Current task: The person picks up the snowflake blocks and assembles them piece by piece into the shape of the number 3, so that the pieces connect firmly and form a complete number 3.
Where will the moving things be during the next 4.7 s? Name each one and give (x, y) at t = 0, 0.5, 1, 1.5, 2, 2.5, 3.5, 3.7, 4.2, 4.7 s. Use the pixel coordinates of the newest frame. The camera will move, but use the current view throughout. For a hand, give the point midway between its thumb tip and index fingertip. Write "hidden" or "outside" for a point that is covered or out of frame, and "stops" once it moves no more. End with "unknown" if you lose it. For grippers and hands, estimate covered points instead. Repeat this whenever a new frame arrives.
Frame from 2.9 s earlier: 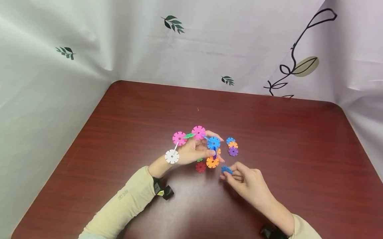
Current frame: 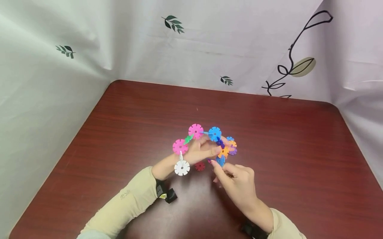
multicolored snowflake block assembly: (214, 134) (211, 135) (208, 134) (208, 131) (207, 132) (210, 129) (211, 131) (212, 131) (206, 123) (210, 124)
light blue snowflake block: (221, 161) (211, 164) (213, 163) (218, 156) (220, 155) (220, 155) (217, 161) (216, 162) (216, 150) (221, 152)
purple snowflake block: (233, 151) (231, 151) (236, 150) (217, 168) (218, 165) (216, 163) (210, 169) (209, 169) (212, 158) (217, 158)
orange snowflake block: (233, 144) (233, 144) (233, 144) (233, 144) (233, 144) (233, 144) (231, 142) (234, 138) (235, 155) (215, 171)
left hand: (222, 146) (216, 150) (219, 152) (220, 146) (221, 144) (220, 150) (220, 151) (222, 150) (221, 139) (224, 140)
right hand: (213, 176) (233, 150) (233, 157) (213, 177) (213, 172) (208, 166) (234, 141) (234, 141) (236, 154) (220, 176)

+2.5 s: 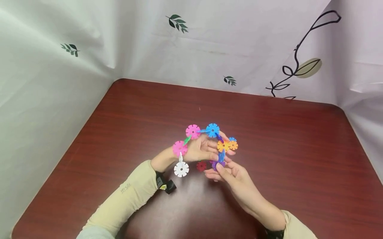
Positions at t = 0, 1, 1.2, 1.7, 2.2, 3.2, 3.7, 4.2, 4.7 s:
multicolored snowflake block assembly: (212, 130) (214, 132) (215, 132) (209, 123) (213, 125) (208, 124) (206, 121) (221, 123) (226, 128)
light blue snowflake block: (222, 156) (219, 162) (218, 163) (218, 151) (224, 153) (222, 150) (222, 147) (220, 152) (226, 157)
purple snowflake block: (218, 164) (212, 170) (212, 170) (214, 159) (219, 159) (219, 160) (219, 157) (212, 159) (218, 162)
orange snowflake block: (233, 145) (233, 143) (237, 138) (238, 157) (218, 173) (223, 174) (224, 173) (213, 182) (216, 174)
left hand: (222, 151) (223, 152) (225, 151) (223, 140) (227, 141) (226, 141) (224, 139) (225, 144) (228, 148)
right hand: (210, 167) (237, 141) (236, 142) (238, 156) (222, 177) (224, 179) (225, 178) (216, 182) (218, 179)

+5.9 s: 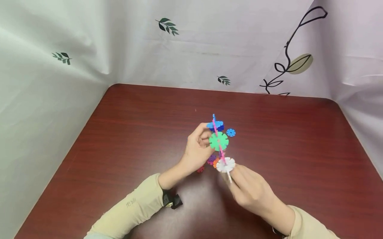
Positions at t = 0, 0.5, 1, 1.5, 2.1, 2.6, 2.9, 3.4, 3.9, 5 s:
multicolored snowflake block assembly: (215, 125) (211, 124) (214, 125) (206, 126) (203, 128) (205, 128) (203, 127) (204, 130) (200, 127) (211, 135)
light blue snowflake block: (223, 151) (224, 150) (225, 152) (214, 154) (213, 154) (212, 155) (209, 154) (209, 157) (210, 153) (213, 165)
purple snowflake block: (213, 158) (221, 157) (220, 160) (209, 164) (208, 163) (207, 163) (204, 163) (203, 165) (206, 162) (207, 173)
orange snowflake block: (217, 163) (215, 166) (213, 166) (199, 169) (200, 169) (198, 168) (194, 166) (193, 169) (196, 168) (196, 176)
purple snowflake block: hidden hidden hidden hidden hidden hidden hidden hidden (218, 165) (216, 180)
orange snowflake block: hidden hidden hidden hidden hidden hidden (215, 155) (224, 163) (224, 160) (224, 160)
left hand: (220, 138) (221, 148) (224, 142) (220, 147) (214, 147) (211, 147) (209, 145) (210, 149) (214, 146) (218, 154)
right hand: (223, 172) (218, 171) (213, 175) (233, 161) (223, 142) (215, 154) (213, 157) (214, 161) (218, 171) (212, 185)

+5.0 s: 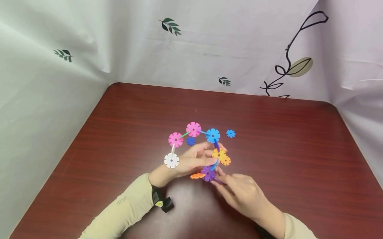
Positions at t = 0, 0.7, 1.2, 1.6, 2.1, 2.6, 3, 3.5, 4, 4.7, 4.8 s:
multicolored snowflake block assembly: (213, 135) (203, 125) (200, 122) (202, 122) (204, 121) (207, 123) (208, 125) (208, 124) (205, 127) (214, 125) (214, 125)
light blue snowflake block: (215, 165) (209, 152) (207, 149) (209, 148) (211, 148) (214, 151) (215, 151) (215, 151) (214, 152) (219, 152) (219, 152)
purple snowflake block: (208, 173) (204, 160) (203, 156) (204, 156) (206, 156) (209, 159) (210, 159) (211, 159) (212, 161) stops
orange snowflake block: (197, 176) (195, 164) (194, 160) (195, 160) (196, 160) (199, 163) (201, 163) (201, 161) (203, 166) (205, 163) (205, 164)
purple snowflake block: (218, 180) (214, 163) (212, 159) (214, 160) (216, 160) (218, 163) (219, 164) (220, 162) (221, 164) stops
orange snowflake block: (226, 161) (224, 159) (221, 164) (224, 166) (225, 167) (227, 168) (228, 168) (228, 167) (230, 168) stops
left hand: (219, 154) (212, 142) (208, 139) (211, 138) (212, 138) (215, 141) (217, 141) (217, 142) (219, 153) (222, 152) (223, 153)
right hand: (214, 185) (223, 162) (217, 166) (221, 169) (224, 170) (226, 171) (226, 171) (225, 168) (228, 170) stops

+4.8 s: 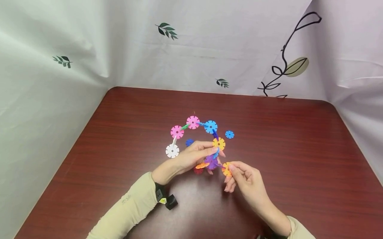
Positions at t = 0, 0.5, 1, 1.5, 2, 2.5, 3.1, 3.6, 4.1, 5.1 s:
multicolored snowflake block assembly: (211, 127) (204, 125) (203, 125) (196, 124) (190, 126) (188, 122) (185, 124) (183, 123) (190, 124) (188, 116)
light blue snowflake block: (216, 153) (212, 153) (210, 154) (205, 152) (203, 153) (201, 147) (200, 149) (199, 147) (203, 150) (200, 141)
purple snowflake block: (211, 161) (208, 162) (207, 162) (202, 162) (201, 163) (200, 157) (200, 159) (199, 158) (201, 161) (197, 151)
orange snowflake block: (202, 165) (199, 167) (197, 168) (193, 167) (192, 170) (192, 164) (193, 167) (192, 165) (194, 168) (190, 158)
purple snowflake block: (220, 165) (217, 165) (215, 166) (211, 165) (210, 165) (209, 158) (209, 160) (209, 158) (212, 162) (206, 153)
orange snowflake block: (227, 169) (224, 168) (221, 169) (219, 167) (218, 166) (216, 160) (217, 160) (217, 159) (220, 163) (213, 154)
pink snowflake block: hidden hidden hidden hidden hidden hidden (223, 168) (224, 170) (227, 171) (218, 159)
left hand: (219, 155) (216, 154) (213, 166) (210, 167) (210, 168) (210, 162) (210, 162) (211, 162) (215, 164) (211, 156)
right hand: (225, 170) (222, 169) (222, 167) (215, 162) (209, 170) (207, 165) (217, 175) (220, 178) (220, 179) (189, 166)

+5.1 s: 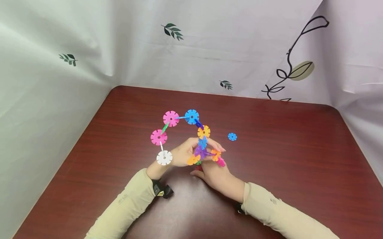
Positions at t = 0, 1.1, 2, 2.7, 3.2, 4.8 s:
multicolored snowflake block assembly: (191, 117) (188, 116) (191, 118) (190, 117) (194, 116) (189, 109)
light blue snowflake block: (203, 143) (202, 140) (203, 143) (204, 142) (205, 141) (200, 135)
purple snowflake block: (200, 152) (200, 149) (200, 152) (202, 152) (203, 150) (199, 144)
orange snowflake block: (193, 159) (194, 157) (193, 159) (194, 158) (195, 156) (191, 151)
purple snowflake block: (209, 154) (209, 149) (210, 153) (212, 153) (212, 153) (207, 146)
orange snowflake block: (216, 155) (218, 150) (218, 155) (220, 153) (220, 155) (214, 148)
red snowflake block: (199, 169) (225, 168) (226, 172) (228, 172) (227, 173) (222, 163)
right hand: (192, 167) (224, 172) (225, 176) stops

